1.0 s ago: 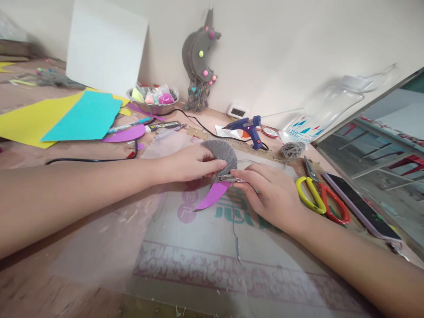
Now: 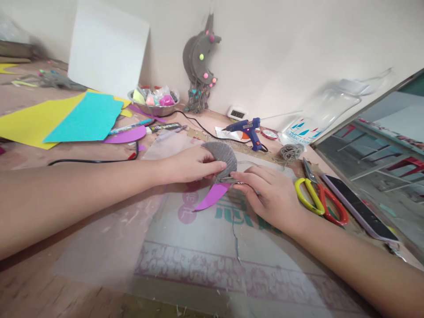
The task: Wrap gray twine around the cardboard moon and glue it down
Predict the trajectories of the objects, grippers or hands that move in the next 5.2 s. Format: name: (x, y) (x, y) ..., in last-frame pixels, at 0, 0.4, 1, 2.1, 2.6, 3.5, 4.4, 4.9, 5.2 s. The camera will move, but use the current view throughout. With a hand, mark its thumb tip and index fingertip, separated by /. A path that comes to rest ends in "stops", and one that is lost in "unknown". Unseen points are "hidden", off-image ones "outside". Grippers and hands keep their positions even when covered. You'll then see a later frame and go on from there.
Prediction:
small metal snips: (231, 180) (234, 180) (232, 180) (231, 181) (228, 181) (227, 181) (231, 180) (235, 180) (254, 194)
right hand: (239, 186)/(234, 177) (240, 186)/(235, 175) (239, 186)/(234, 177) (237, 186)/(233, 177) (238, 186)/(232, 177) (238, 187)/(231, 177) (239, 186)/(234, 177) (239, 186)/(235, 175) (239, 188)/(243, 184)

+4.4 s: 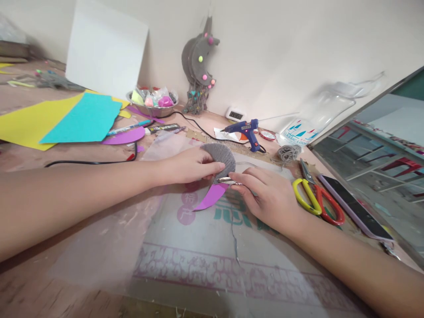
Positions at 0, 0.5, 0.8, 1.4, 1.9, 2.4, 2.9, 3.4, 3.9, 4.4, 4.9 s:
small metal snips: (229, 181) (234, 181) (252, 195) (255, 179) (254, 181) (253, 182) (253, 182) stops
left hand: (227, 166)/(210, 180) (228, 166)/(210, 180) (228, 159)/(212, 174) (229, 177)/(209, 182) (218, 178)/(210, 185) (218, 177)/(209, 184) (228, 161)/(216, 175) (230, 163)/(215, 176) (221, 174)/(211, 180) stops
right hand: (237, 187)/(232, 178) (238, 187)/(234, 176) (237, 189)/(241, 185) (237, 177)/(237, 185) (235, 177)/(236, 185) (235, 178)/(236, 186) (235, 178)/(236, 185) (235, 179)/(236, 187) (233, 183)/(237, 189) stops

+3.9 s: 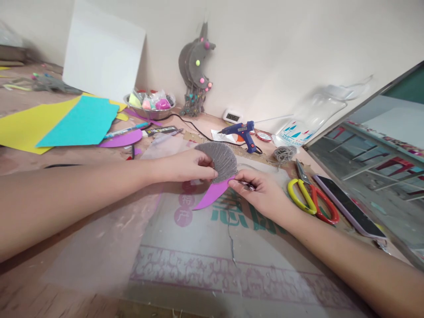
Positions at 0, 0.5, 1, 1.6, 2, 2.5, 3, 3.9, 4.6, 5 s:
purple crescent moon partly wrapped in gray twine: (226, 169) (225, 169) (226, 169) (225, 169) (226, 169) (225, 169) (225, 169) (226, 170) (225, 172) (224, 183)
small metal snips: (247, 185) (247, 186) (247, 186) (246, 186) (246, 186) (248, 186) (248, 186) (248, 185) (246, 184) (255, 178)
left hand: (217, 176)/(208, 181) (213, 176)/(206, 181) (215, 176)/(207, 183) (214, 178)/(205, 182) (211, 177)/(209, 183) (218, 177)/(206, 183) (212, 178)/(206, 183) (214, 179)/(207, 182) (225, 184)/(233, 163) (229, 171)/(229, 176)
right hand: (229, 184)/(234, 190) (229, 185)/(233, 192) (230, 185)/(232, 191) (230, 187)/(233, 192) (230, 185)/(232, 191) (230, 184)/(232, 190) (230, 184)/(231, 189) (230, 183)/(233, 189) (230, 184)/(233, 190) (237, 176)/(232, 183)

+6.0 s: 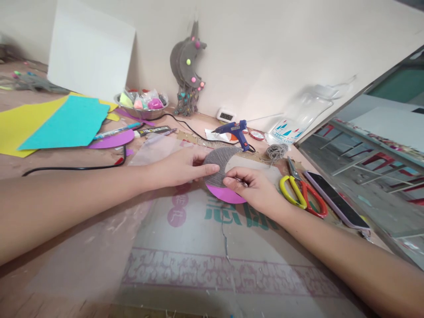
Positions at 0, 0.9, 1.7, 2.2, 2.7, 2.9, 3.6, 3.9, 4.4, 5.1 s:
purple crescent moon partly wrapped in gray twine: (214, 177) (215, 173) (211, 175) (216, 172) (221, 168) stops
left hand: (222, 170)/(218, 178) (221, 170)/(219, 176) (219, 179)/(221, 162) (222, 173)/(213, 176) (213, 176)/(209, 182) (212, 171)/(204, 181) (208, 177)/(204, 182) (204, 177)/(203, 182) (206, 177)/(199, 180) (205, 175)/(203, 180)

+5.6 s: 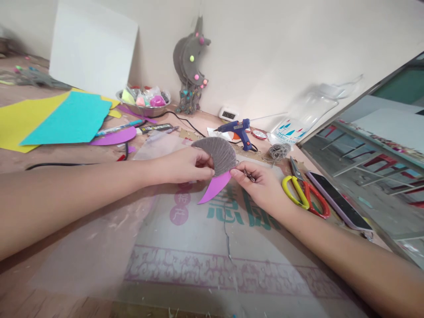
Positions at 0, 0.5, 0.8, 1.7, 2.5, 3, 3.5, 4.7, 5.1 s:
purple crescent moon partly wrapped in gray twine: (225, 163) (225, 162) (227, 160) (227, 164) (223, 156) (219, 154) (219, 156) (204, 132) (203, 134)
small metal snips: (250, 177) (249, 177) (250, 178) (243, 180) (242, 160) (241, 147) stops
left hand: (212, 175)/(209, 178) (220, 162)/(209, 177) (220, 164)/(210, 174) (223, 167)/(210, 175) (221, 159)/(206, 169) (217, 152)/(217, 161) (226, 172)/(223, 174) (203, 132)/(202, 139) (202, 131)/(202, 137)
right hand: (232, 172)/(232, 180) (231, 172)/(233, 181) (229, 174)/(226, 178) (226, 178)/(224, 182) (252, 150)/(252, 132) (232, 173)/(230, 155) (236, 177)/(230, 175) (267, 142)/(263, 138) (235, 137)/(242, 138)

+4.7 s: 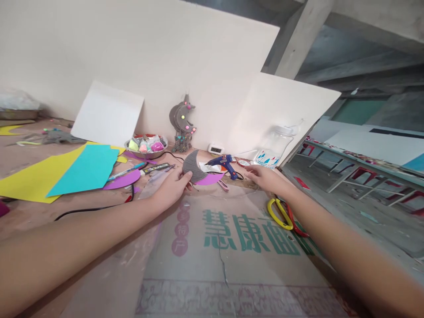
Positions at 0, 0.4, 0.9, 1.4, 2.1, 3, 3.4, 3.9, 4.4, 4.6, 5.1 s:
blue hot glue gun: (223, 162) (223, 162) (247, 165) (232, 189) (226, 192) (227, 193) (227, 192) (228, 190) (230, 188) (231, 187) (233, 186)
right hand: (246, 172)/(244, 169) (222, 170)/(228, 169) (234, 171)/(231, 171) (222, 195)/(223, 194) (218, 198)/(222, 190) (218, 199)/(218, 189) (218, 198)/(220, 190) (219, 196)/(222, 190) (221, 193)/(223, 188) (223, 192)/(225, 189) (224, 189)/(225, 185)

